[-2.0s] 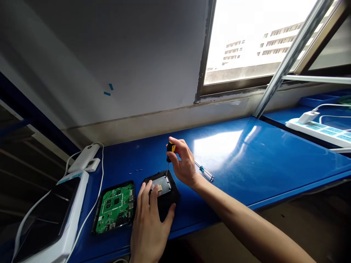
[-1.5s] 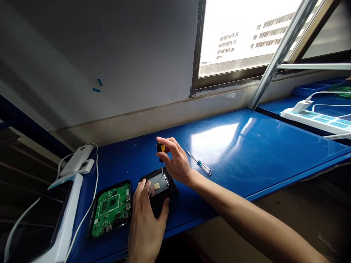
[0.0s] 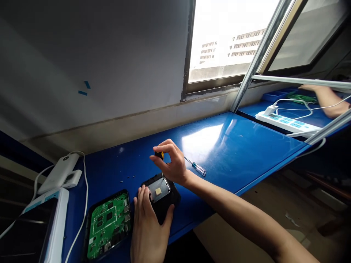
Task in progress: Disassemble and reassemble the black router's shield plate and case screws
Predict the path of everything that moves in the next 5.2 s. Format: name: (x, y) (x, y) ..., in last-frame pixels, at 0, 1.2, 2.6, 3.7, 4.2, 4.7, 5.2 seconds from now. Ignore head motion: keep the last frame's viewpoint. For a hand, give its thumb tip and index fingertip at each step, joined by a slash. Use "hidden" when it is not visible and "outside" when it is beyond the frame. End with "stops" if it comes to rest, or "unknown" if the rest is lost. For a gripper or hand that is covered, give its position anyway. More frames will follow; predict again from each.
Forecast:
right hand: (150, 159)/(154, 151) (154, 162)/(153, 154) (163, 154)/(155, 151) (161, 152)/(153, 148) stops

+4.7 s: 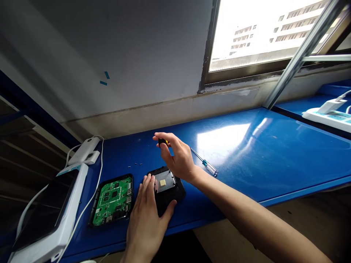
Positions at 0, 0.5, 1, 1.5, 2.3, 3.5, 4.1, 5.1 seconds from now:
black and yellow screwdriver: (164, 149) (166, 148) (167, 146) (167, 147) (170, 148) (169, 147) (168, 144) (169, 143)
small black screw: hidden hidden hidden hidden hidden (170, 170) (159, 159) (158, 162)
right hand: (163, 144)/(155, 137) (164, 141)/(156, 134) (164, 141)/(158, 133) (167, 139)/(158, 134) (164, 139)/(160, 136) (164, 140)/(160, 129) (172, 134)/(170, 126) (173, 127)/(174, 124)

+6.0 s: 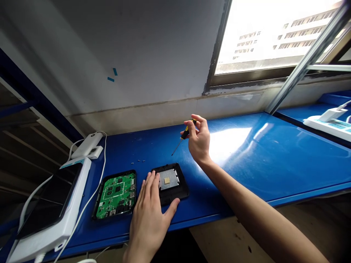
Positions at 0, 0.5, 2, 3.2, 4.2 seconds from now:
black and yellow screwdriver: (183, 137) (205, 120) (173, 139) (175, 154) (174, 153)
small black screw: (172, 155) (188, 131) (145, 149) stops
right hand: (190, 119)/(191, 117) (215, 108)/(218, 108) (177, 125)/(182, 125) (168, 143)/(170, 137) (172, 142)/(169, 139)

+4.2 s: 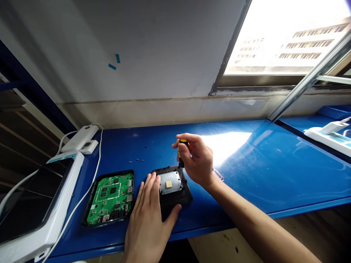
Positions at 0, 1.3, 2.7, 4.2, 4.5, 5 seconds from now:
black and yellow screwdriver: (182, 157) (187, 163) (187, 165) (189, 159) stops
right hand: (180, 144)/(177, 140) (192, 148)/(181, 147) (187, 147)/(177, 147) (175, 151)/(177, 150) (181, 154)/(177, 153) (179, 155)/(179, 154)

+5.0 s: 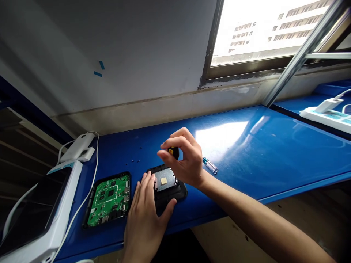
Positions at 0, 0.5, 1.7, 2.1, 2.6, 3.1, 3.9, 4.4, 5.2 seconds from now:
black and yellow screwdriver: (174, 156) (173, 153) (173, 154) (173, 153) (176, 148) (172, 143) (173, 145) (163, 154) (162, 156)
small black screw: hidden hidden hidden hidden (170, 176) (153, 158) (156, 154) stops
right hand: (162, 151)/(162, 150) (165, 145)/(161, 142) (165, 146)/(163, 142) (165, 144)/(162, 140) (172, 131)/(173, 126) (179, 132)/(179, 124) (170, 127)/(177, 124) (156, 149)/(163, 135) (154, 153)/(162, 137)

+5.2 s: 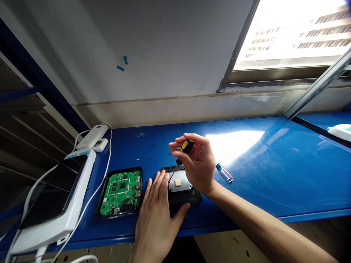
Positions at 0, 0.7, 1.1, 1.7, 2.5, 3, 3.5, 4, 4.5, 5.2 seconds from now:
black and yellow screwdriver: (182, 157) (179, 159) (173, 160) (168, 164) (170, 170) (170, 167) (169, 166) (169, 166) (170, 169) (169, 166)
right hand: (174, 152)/(184, 137) (172, 154)/(179, 139) (169, 154)/(166, 146) (164, 160)/(159, 151) (170, 165)/(160, 156) (162, 164)/(162, 156) (165, 163)/(164, 154) (170, 161)/(161, 153) (180, 157)/(169, 153) (167, 163)/(163, 156)

